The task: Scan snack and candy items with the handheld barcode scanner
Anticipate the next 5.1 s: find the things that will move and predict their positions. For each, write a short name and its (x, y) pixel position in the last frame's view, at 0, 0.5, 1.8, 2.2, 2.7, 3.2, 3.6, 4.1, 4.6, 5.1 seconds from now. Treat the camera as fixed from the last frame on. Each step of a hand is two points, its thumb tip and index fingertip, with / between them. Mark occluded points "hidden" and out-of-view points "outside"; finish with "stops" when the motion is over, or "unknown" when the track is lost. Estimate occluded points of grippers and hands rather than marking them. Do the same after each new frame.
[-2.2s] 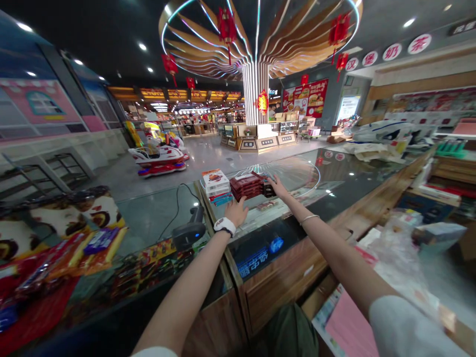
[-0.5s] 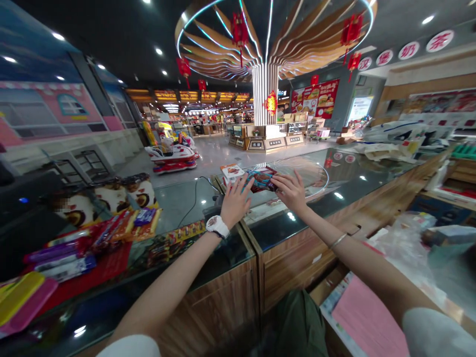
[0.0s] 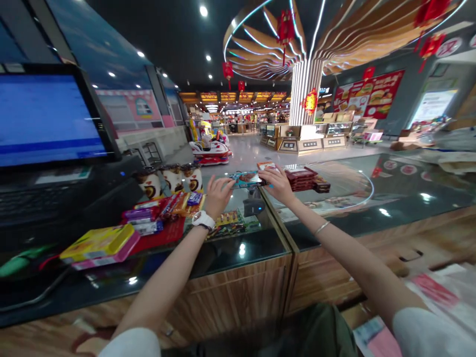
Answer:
blue and brown chocolate bar: (246, 178) (241, 183) (232, 186) (231, 185) (231, 184) (223, 187) (221, 188) (221, 187) (224, 187) (231, 186)
black handheld barcode scanner: (253, 206) (253, 206) (254, 206) (251, 200) (258, 171) (241, 192) (240, 194) (240, 193) (239, 196) (251, 202)
left hand: (231, 188)/(236, 182) (229, 191)/(232, 184) (220, 191)/(222, 186) (219, 190)/(221, 187) (218, 190)/(220, 186) (215, 191)/(217, 188) (214, 192)/(217, 189) (214, 192)/(217, 189) (215, 191)/(217, 188) (219, 191)/(221, 188)
right hand: (264, 182)/(256, 176) (254, 186)/(245, 181) (261, 205)/(247, 201) (260, 202)/(247, 197) (257, 184)/(256, 180) (248, 202)/(248, 199) (247, 204)/(248, 201) (246, 203)/(246, 199) (248, 206)/(239, 194) (259, 202)/(248, 198)

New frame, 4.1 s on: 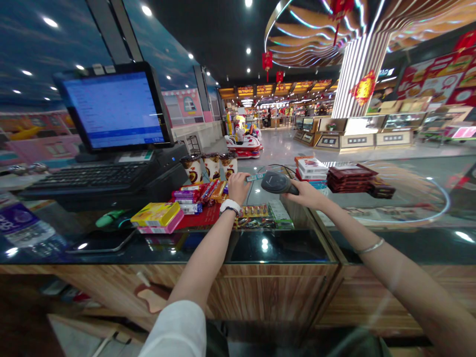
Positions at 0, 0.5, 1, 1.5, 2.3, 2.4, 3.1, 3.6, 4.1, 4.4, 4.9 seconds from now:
blue and brown chocolate bar: (255, 177) (258, 176) (266, 176) (267, 178) (270, 176) (269, 176) (236, 185) (229, 191) (208, 214) (202, 229) (212, 222)
black handheld barcode scanner: (277, 183) (278, 187) (287, 195) (289, 199) stops
left hand: (248, 180)/(251, 178) (250, 180)/(252, 177) (253, 180)/(255, 177) (256, 182)/(258, 178) (258, 178)/(262, 173) (257, 178)/(260, 173) (216, 190)/(219, 182) (211, 197)/(213, 191) (183, 228)/(187, 220) (173, 241)/(178, 233) (194, 242)/(196, 229)
right hand: (282, 195)/(282, 192) (284, 198)/(275, 185) (295, 197)/(282, 191) (299, 199)/(283, 197) (290, 182)/(284, 176) (287, 183)/(282, 175) (249, 192)/(245, 187) (244, 195)/(239, 190) (224, 221)/(218, 217) (214, 237)/(211, 234) (215, 241)/(213, 228)

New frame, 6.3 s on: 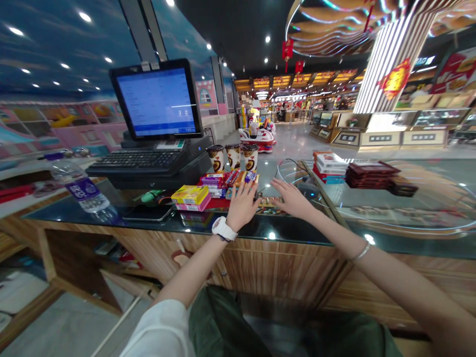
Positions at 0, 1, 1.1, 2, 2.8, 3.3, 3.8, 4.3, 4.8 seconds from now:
yellow and brown chocolate bar: (402, 182) (402, 182) (402, 182) (406, 175) (411, 186) (364, 173) (298, 161) stops
left hand: (260, 199)/(258, 184) (383, 200)/(385, 189) (388, 195)/(390, 181) (388, 194)/(398, 177) (375, 194)/(397, 178) (336, 178)/(353, 168) (284, 169)/(293, 157) (283, 173)/(291, 161) (279, 172)/(289, 160)
right hand: (271, 199)/(268, 183) (396, 195)/(404, 177) (395, 193)/(403, 174) (409, 188)/(399, 178) (432, 201)/(406, 195) (397, 196)/(379, 179) (307, 174)/(304, 154) (307, 172)/(301, 159) (306, 171)/(299, 159)

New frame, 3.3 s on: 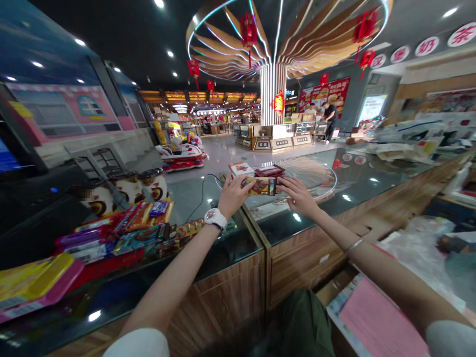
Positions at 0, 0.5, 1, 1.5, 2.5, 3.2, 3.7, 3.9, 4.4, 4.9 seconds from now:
yellow and brown chocolate bar: (261, 186) (208, 187) (209, 189) (208, 188) (206, 188) (207, 194) (207, 194) (206, 192) (196, 191) (197, 194)
left hand: (246, 193)/(256, 182) (198, 197)/(203, 183) (198, 202)/(203, 187) (193, 201)/(200, 187) (197, 199)/(202, 188) (198, 199)/(200, 193) (198, 200)/(199, 195) (196, 199)/(197, 195) (187, 198)/(188, 195) (188, 199)/(189, 196)
right hand: (287, 196)/(274, 187) (223, 196)/(213, 177) (222, 194)/(212, 183) (221, 194)/(209, 183) (218, 194)/(210, 189) (220, 193)/(214, 189) (220, 193)/(214, 190) (221, 191)/(214, 186) (238, 199)/(226, 195) (237, 207)/(220, 207)

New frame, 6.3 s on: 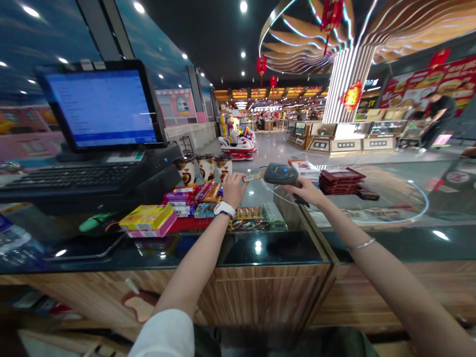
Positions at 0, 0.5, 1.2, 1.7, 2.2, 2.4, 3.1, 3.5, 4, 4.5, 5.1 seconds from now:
black handheld barcode scanner: (282, 176) (271, 181) (271, 181) (275, 180) (279, 202) stops
yellow and brown chocolate bar: (254, 177) (249, 178) (248, 178) (250, 178) (254, 176) (255, 177) (270, 180) (271, 179) (237, 191) (216, 203) (220, 210)
left hand: (246, 181)/(247, 178) (242, 181)/(244, 179) (242, 181)/(244, 179) (243, 181)/(244, 178) (243, 180)/(245, 179) (244, 180)/(246, 178) (255, 183)/(257, 181) (259, 190)/(259, 183) (230, 204)/(228, 189) (201, 215)/(209, 199) (207, 217)/(211, 209)
right hand: (282, 187)/(288, 191) (272, 192)/(279, 195) (272, 193)/(278, 195) (278, 196)/(272, 179) (288, 203)/(273, 198) (288, 203)/(276, 200) (285, 188)/(291, 179) (283, 189)/(296, 182) (257, 202)/(251, 189) (228, 211)/(221, 200) (231, 220)/(224, 207)

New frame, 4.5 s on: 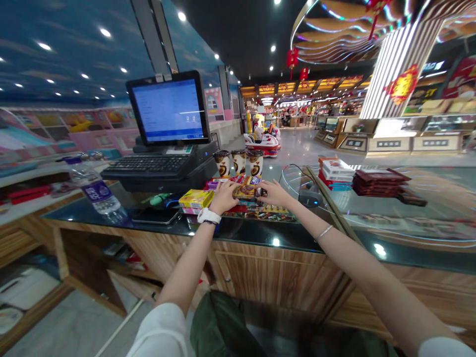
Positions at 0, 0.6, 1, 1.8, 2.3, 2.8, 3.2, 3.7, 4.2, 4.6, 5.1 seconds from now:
yellow and brown chocolate bar: (248, 191) (250, 198) (249, 197) (248, 198) (238, 191) (238, 191) (238, 191) (238, 191) (238, 191) hidden hidden
blue and brown chocolate bar: (412, 198) (412, 198) (412, 198) (412, 198) (412, 198) (412, 198) (412, 198) (412, 198) (416, 188) (445, 204) (455, 207)
left hand: (236, 200)/(242, 187) (241, 202)/(244, 196) (235, 203)/(244, 196) (239, 202)/(241, 191) (267, 202)/(268, 187) (334, 204)/(337, 190) (387, 210)/(392, 198) (402, 204)/(403, 194) (398, 203)/(403, 191) (405, 205)/(412, 193) (411, 207)/(424, 193)
right hand: (259, 199)/(253, 189) (260, 207)/(255, 195) (262, 206)/(253, 196) (259, 208)/(252, 193) (281, 207)/(274, 190) (348, 202)/(344, 185) (400, 208)/(398, 193) (404, 201)/(406, 186) (410, 204)/(404, 193) (451, 220)/(456, 217) (457, 225)/(462, 211)

